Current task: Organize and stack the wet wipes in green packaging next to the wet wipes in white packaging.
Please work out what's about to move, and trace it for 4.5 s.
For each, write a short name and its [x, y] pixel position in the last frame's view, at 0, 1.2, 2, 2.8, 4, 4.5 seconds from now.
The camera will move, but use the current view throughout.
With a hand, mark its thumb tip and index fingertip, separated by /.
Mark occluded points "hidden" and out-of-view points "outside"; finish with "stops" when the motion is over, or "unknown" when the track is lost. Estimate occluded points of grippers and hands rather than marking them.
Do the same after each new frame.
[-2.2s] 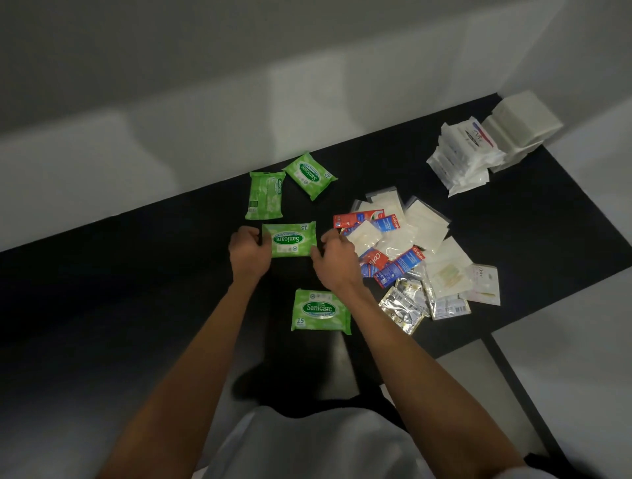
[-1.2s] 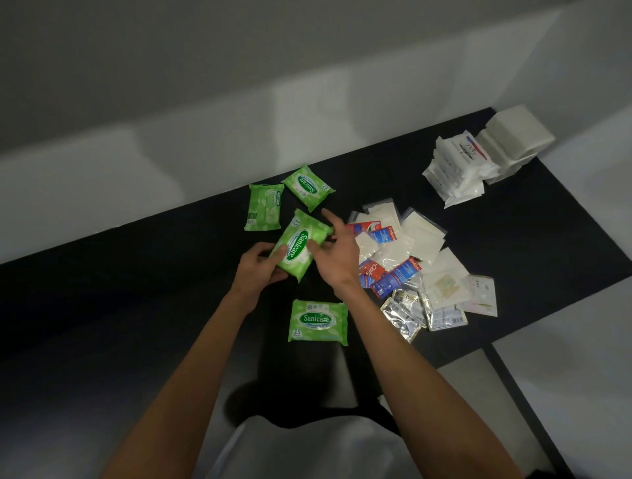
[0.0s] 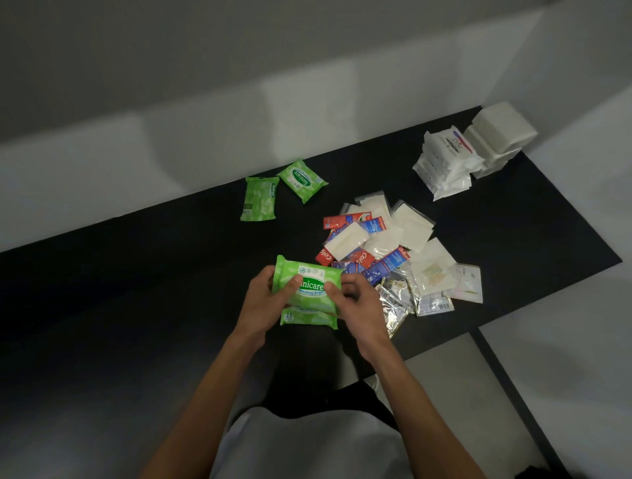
green wet wipes pack: [308, 284] [310, 306] [310, 311] [310, 311] [310, 311] hidden
green wet wipes pack: [260, 198] [260, 198] [262, 191] [281, 216] [308, 287] [312, 304]
left hand: [300, 278]/[296, 274] [286, 279]/[267, 271] [282, 208]/[259, 186] [262, 209]/[275, 214] [286, 279]/[286, 276] [292, 302]/[284, 291]
right hand: [327, 283]/[334, 282] [331, 281]/[345, 277] [313, 257]/[317, 243] [313, 240]/[315, 232] [324, 276]/[331, 277] [327, 295]/[338, 292]

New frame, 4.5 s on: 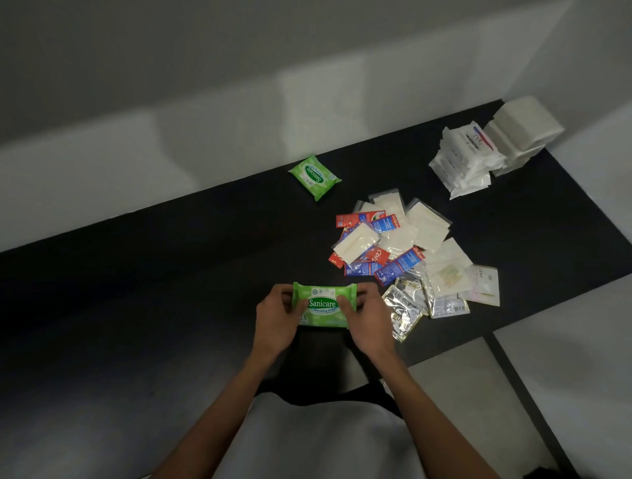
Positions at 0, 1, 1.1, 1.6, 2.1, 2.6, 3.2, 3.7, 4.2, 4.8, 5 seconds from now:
green wet wipes pack: [315, 177] [315, 177] [315, 177] [318, 178] [332, 185] [348, 238] [330, 295] [327, 303] [325, 302] [337, 291] [357, 257]
left hand: [305, 302]/[297, 291] [309, 196]/[309, 200] [308, 192]/[309, 197] [312, 185]/[303, 195] [328, 193]/[318, 188] [333, 245]/[336, 230] [318, 300]/[309, 282] [315, 307]/[299, 284] [316, 303]/[294, 287] [326, 288]/[319, 285] [347, 254]/[333, 244]
right hand: [340, 296]/[352, 293] [341, 192]/[347, 195] [339, 183]/[344, 183] [333, 183]/[335, 183] [331, 209]/[341, 202] [375, 222]/[373, 224] [347, 290]/[357, 289] [342, 298]/[355, 296] [343, 296]/[350, 296] [345, 292]/[346, 296] [368, 261]/[367, 261]

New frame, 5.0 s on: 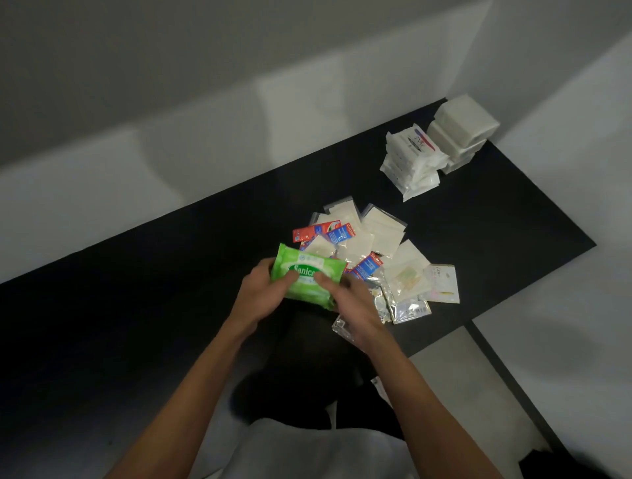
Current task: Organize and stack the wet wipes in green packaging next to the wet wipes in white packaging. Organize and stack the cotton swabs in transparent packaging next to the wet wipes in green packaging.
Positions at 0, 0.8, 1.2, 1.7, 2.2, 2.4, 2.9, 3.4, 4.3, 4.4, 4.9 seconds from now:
green wet wipes pack: [307, 274] [382, 177] stops
clear cotton swab packet: [382, 230] hidden hidden [384, 225] [344, 239] [323, 250] [289, 270] [289, 273] [325, 254] [326, 257] [316, 249]
clear cotton swab packet: [320, 247] [320, 247] [320, 247] [321, 261] hidden hidden hidden [214, 352] stops
silver foil sachet: [361, 323] [361, 323] [361, 323] [361, 323] [349, 335] [336, 355] [322, 378] [332, 375] stops
blue and red toothpaste sachet: [366, 267] [366, 267] [366, 267] [366, 267] [322, 315] [305, 334] [278, 363] [280, 371] stops
red toothpaste sachet: [315, 231] [315, 231] [315, 231] [297, 237] [263, 268] [244, 282] [212, 314] stops
left hand: [295, 272]/[284, 262] [375, 166]/[363, 164] [376, 168]/[361, 160] [352, 223]/[346, 211] [317, 265]/[311, 241] [297, 278]/[291, 253] [267, 304]/[256, 280] [279, 270]/[271, 252] [313, 244]/[313, 234] [309, 247]/[309, 238] [312, 251]/[319, 245]
right hand: [316, 277]/[319, 276] [386, 186]/[384, 191] [381, 189]/[380, 197] [377, 240]/[391, 226] [340, 271]/[355, 247] [321, 282]/[337, 256] [290, 305]/[308, 278] [307, 301]/[315, 283] [334, 261]/[341, 255] [337, 261]/[343, 258] [315, 275]/[322, 261]

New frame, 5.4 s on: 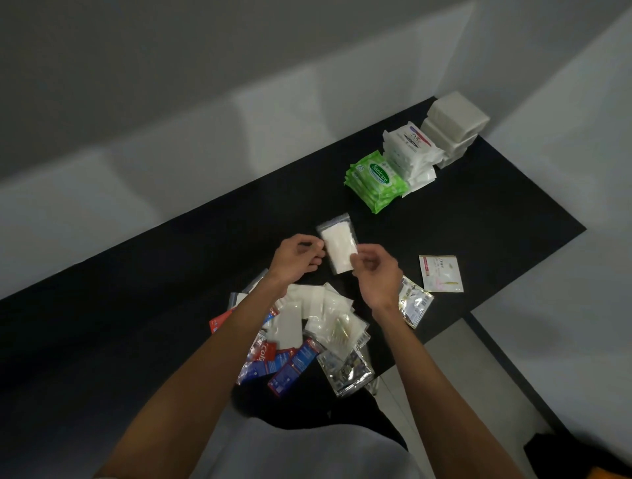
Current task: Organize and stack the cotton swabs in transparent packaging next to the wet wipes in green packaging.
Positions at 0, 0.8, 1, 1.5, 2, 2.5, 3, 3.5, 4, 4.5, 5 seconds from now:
clear cotton swab packet: [340, 244] [351, 257] [352, 253] [352, 253] hidden hidden hidden hidden hidden hidden hidden
clear cotton swab packet: [311, 299] [314, 288] [311, 272] [320, 261] [349, 258] [356, 257] [358, 256] [357, 266] [357, 266] [357, 266] hidden
clear cotton swab packet: [343, 333] [343, 333] [343, 333] [343, 333] [343, 333] [343, 333] [343, 333] [342, 326] [342, 332] [367, 276] [357, 259]
clear cotton swab packet: hidden hidden hidden hidden hidden hidden hidden [329, 300] [329, 300] [332, 312] [331, 312]
left hand: [320, 244]/[320, 241] [311, 281]/[312, 271] [307, 264]/[306, 254] [302, 272]/[309, 249] [336, 266]/[328, 250] [343, 266]/[335, 254] [341, 263]/[338, 256] [339, 338]/[322, 320] [333, 328]/[335, 317] [328, 309]/[313, 293] [325, 309]/[316, 295]
right hand: [356, 256]/[358, 248] [347, 272]/[347, 262] [342, 259]/[334, 265] [335, 271]/[338, 259] [360, 264]/[362, 256] [367, 265]/[371, 255] [369, 262]/[373, 251] [346, 328]/[337, 300] [352, 325]/[350, 312] [380, 280]/[389, 275] [369, 266]/[379, 262]

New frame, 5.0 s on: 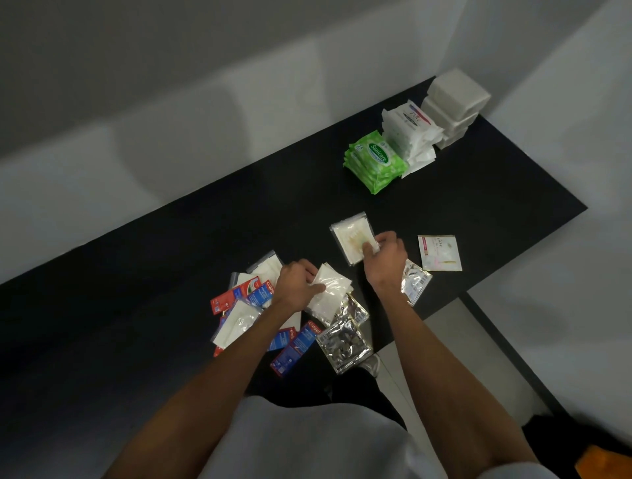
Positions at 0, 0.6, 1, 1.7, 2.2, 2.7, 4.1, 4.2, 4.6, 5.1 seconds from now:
clear cotton swab packet: [330, 290] [327, 250] [320, 240] [313, 235] [308, 236] [307, 236] [307, 236] [307, 236] hidden hidden
clear cotton swab packet: [292, 320] [292, 320] [292, 320] [292, 320] [292, 320] [292, 320] [296, 273] [298, 266] [307, 241] [304, 239]
left hand: [324, 287]/[315, 274] [312, 259]/[312, 252] [301, 260]/[305, 253] [310, 253]/[301, 240] [307, 252]/[298, 238] [270, 271]/[271, 265] [289, 273]/[285, 265] [284, 269]/[278, 261] [253, 278]/[250, 279] [237, 310]/[221, 303]
right hand: [368, 245]/[377, 241] [352, 237]/[341, 261] [336, 250]/[339, 243] [329, 251]/[331, 235] [319, 267]/[324, 247] [296, 280]/[300, 270] [316, 281]/[321, 269] [318, 272]/[322, 261] [329, 244]/[322, 236] [306, 257]/[305, 248]

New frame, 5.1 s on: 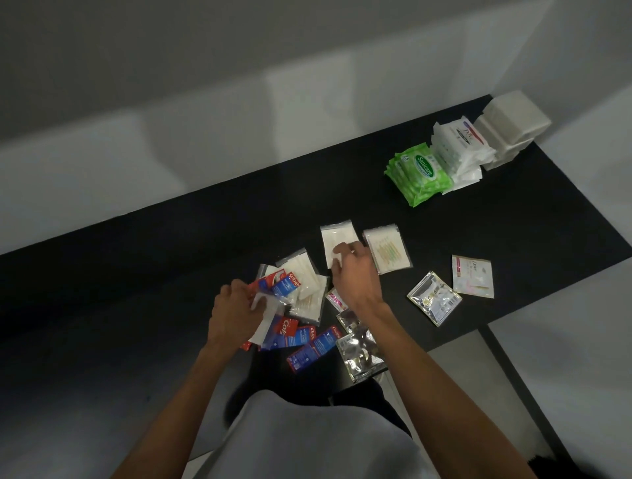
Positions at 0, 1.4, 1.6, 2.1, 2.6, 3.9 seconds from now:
clear cotton swab packet: [264, 319] [345, 239] [342, 233] [342, 238] [343, 238] hidden
clear cotton swab packet: [298, 270] [298, 270] [298, 270] [298, 270] [302, 265] [341, 248]
left hand: [263, 302]/[249, 293] [314, 249]/[305, 242] [334, 252]/[327, 244] [331, 253]/[324, 240] [292, 251]/[293, 243] [331, 257]/[324, 248]
right hand: [339, 260]/[339, 251] [354, 256]/[365, 247] [351, 250]/[359, 241] [351, 258]/[350, 244] [337, 257]/[340, 254] [355, 258]/[360, 247]

